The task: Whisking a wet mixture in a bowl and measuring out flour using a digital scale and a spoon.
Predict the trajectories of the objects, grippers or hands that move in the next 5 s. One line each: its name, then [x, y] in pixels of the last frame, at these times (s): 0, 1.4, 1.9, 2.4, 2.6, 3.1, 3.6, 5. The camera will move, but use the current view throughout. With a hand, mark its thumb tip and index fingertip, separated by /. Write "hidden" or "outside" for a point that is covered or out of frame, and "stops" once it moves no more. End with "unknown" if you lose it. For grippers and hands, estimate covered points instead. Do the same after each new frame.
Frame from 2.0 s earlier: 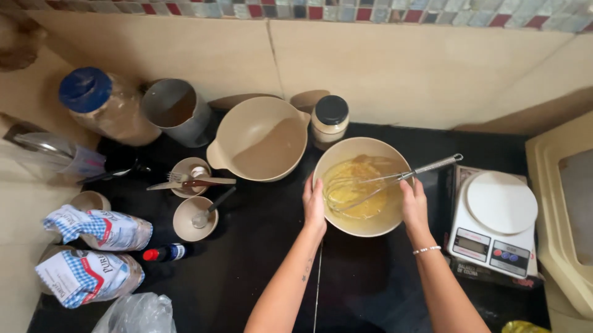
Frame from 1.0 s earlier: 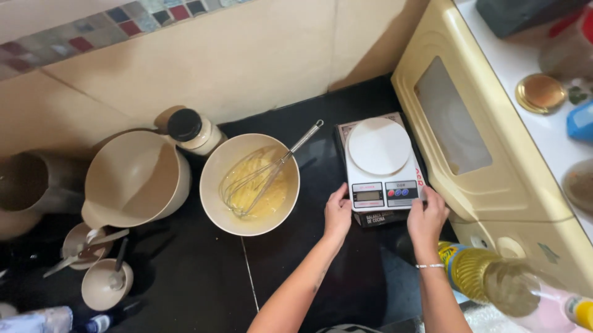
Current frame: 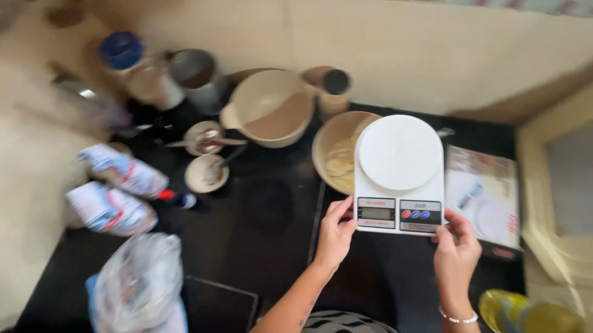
white digital kitchen scale: [399, 176] [285, 195] [284, 195] [285, 195] [285, 195] [291, 192] [293, 193] [299, 213]
beige mixing bowl with spout and handle: [271, 107] [271, 107] [271, 107] [271, 107] [271, 107] [271, 107] [271, 107] [299, 106]
left hand: [355, 220]/[354, 196] [262, 235]/[257, 216] [260, 233]/[255, 216] [261, 234]/[255, 216] [261, 234]/[255, 215] [267, 231]/[262, 212] [266, 231]/[262, 212] [291, 136]/[270, 137]
right hand: [442, 228]/[444, 212] [319, 230]/[315, 209] [308, 236]/[290, 219] [306, 232]/[289, 219] [306, 234]/[290, 220] [331, 232]/[320, 213] [331, 234]/[320, 214] [316, 129]/[334, 127]

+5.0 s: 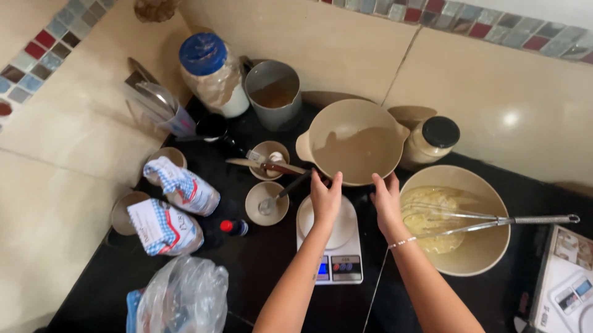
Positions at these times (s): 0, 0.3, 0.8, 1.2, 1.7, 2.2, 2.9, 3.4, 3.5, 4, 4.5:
beige mixing bowl with spout and handle: [355, 142] [354, 141] [350, 182] [332, 214] stops
left hand: [340, 171]/[315, 167] [339, 173]/[314, 163] [332, 227]/[301, 207] [313, 250]/[284, 230] [309, 247]/[281, 226] [299, 275]/[299, 255] [299, 279]/[301, 256] [298, 277]/[300, 254] [298, 276]/[300, 254] [267, 276]/[252, 258] [248, 271]/[226, 257]
right hand: [373, 170]/[390, 167] [368, 176]/[379, 166] [375, 224]/[390, 206] [352, 248]/[371, 233] [355, 248]/[367, 234] [374, 282]/[360, 253] [368, 283]/[351, 258] [372, 285]/[364, 254] [371, 286]/[364, 257] [311, 305]/[290, 286] [186, 182]/[195, 149]

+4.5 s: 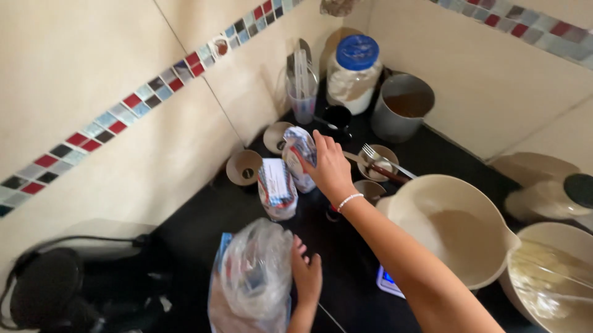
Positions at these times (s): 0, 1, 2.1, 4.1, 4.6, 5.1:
blue-checked flour bag: [299, 157] [335, 198] [348, 272] hidden [353, 293] [345, 243]
metal spoon with black handle: hidden hidden hidden [361, 202] [365, 179] [506, 230]
left hand: [315, 257]/[297, 237] [310, 247]/[287, 231] [319, 259]/[318, 256] unknown
right hand: [300, 158]/[316, 132] [351, 172]/[347, 163] [370, 265]/[366, 258] [379, 192]/[377, 180] [381, 178]/[372, 177] [577, 229]/[556, 233]

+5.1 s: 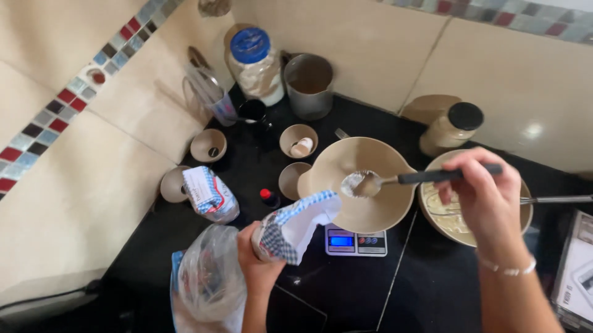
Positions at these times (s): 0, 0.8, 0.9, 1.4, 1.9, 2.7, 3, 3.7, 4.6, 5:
blue-checked flour bag: [292, 229] [319, 211] [317, 211] [310, 208] [306, 203] [313, 203] [319, 203] [308, 203] [311, 198] [320, 200]
metal spoon with black handle: [412, 179] [367, 191] [370, 189] [388, 175] [392, 191] [409, 169] [373, 175] [390, 166] [411, 171] [378, 177]
left hand: [284, 250]/[259, 225] [292, 238]/[276, 208] [292, 239]/[273, 208] [286, 236]/[267, 207] [287, 233]/[263, 206] [301, 236]/[273, 206] [302, 236]/[281, 204] [288, 232]/[267, 204] [287, 231]/[271, 199] [294, 235]/[279, 201]
right hand: [457, 162]/[445, 170] [378, 180]/[372, 188] [388, 176]/[381, 183] [421, 166]/[412, 170] [410, 192]/[403, 190] [453, 158]/[441, 162] [368, 170]/[363, 177] [425, 152]/[416, 157] [452, 167]/[441, 171] [381, 173]/[377, 176]

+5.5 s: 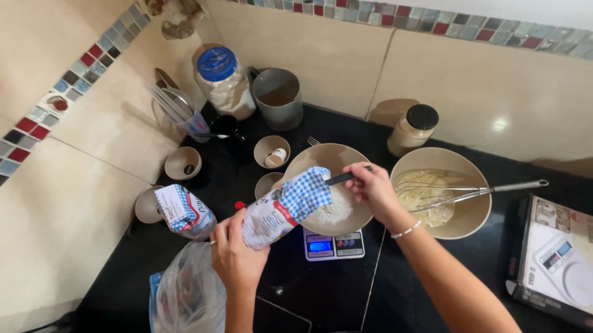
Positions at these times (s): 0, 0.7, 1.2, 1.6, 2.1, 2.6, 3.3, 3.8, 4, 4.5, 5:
blue-checked flour bag: [284, 208] [271, 208] [272, 209] [284, 207] [284, 206] [275, 207] [265, 208] [273, 208] [273, 208] [260, 220] [251, 222]
metal spoon with black handle: [337, 179] [349, 187] [371, 167] [335, 175] [331, 174] [341, 164] [349, 184] [339, 184] [327, 184] [304, 188] [260, 192]
left hand: [258, 240]/[244, 211] [248, 239]/[228, 213] [258, 242]/[231, 214] [272, 243]/[247, 209] [268, 243]/[246, 210] [261, 244]/[235, 212] [266, 248]/[230, 221] [278, 250]/[243, 220] [279, 252]/[245, 221] [274, 259]/[251, 229] [256, 259]/[262, 231]
right hand: [352, 168]/[345, 173] [363, 188]/[357, 187] [409, 158]/[399, 163] [330, 172]/[327, 177] [333, 165]/[327, 173] [365, 147]/[358, 154] [359, 189]/[358, 189] [329, 184]/[323, 179] [310, 187]/[306, 179] [286, 197]/[291, 198] [241, 217]/[249, 220]

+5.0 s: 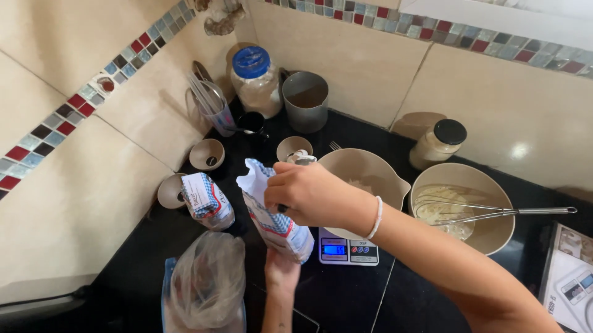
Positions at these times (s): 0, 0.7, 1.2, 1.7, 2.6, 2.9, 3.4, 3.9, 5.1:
blue-checked flour bag: [276, 215] [277, 199] [297, 196] [299, 196] [278, 201] [274, 196] [283, 195] [299, 200] [270, 201]
metal spoon with black handle: [295, 183] [374, 169] [362, 172] [362, 171] [385, 172] [370, 185] [378, 167] [358, 175] [375, 181]
left hand: [274, 253]/[281, 227] [260, 237]/[258, 212] [279, 228]/[259, 202] [284, 228]/[264, 201] [264, 233]/[238, 208] [261, 230]/[235, 204] [269, 228]/[246, 203] [283, 232]/[266, 206] [257, 234]/[232, 208]
right hand: [274, 206]/[282, 209] [379, 149]/[365, 155] [374, 152]/[373, 160] [351, 170]/[353, 180] [414, 156]/[409, 166] [384, 191]/[378, 188] [414, 154]/[406, 159] [346, 175]/[344, 184] [396, 177]/[389, 176]

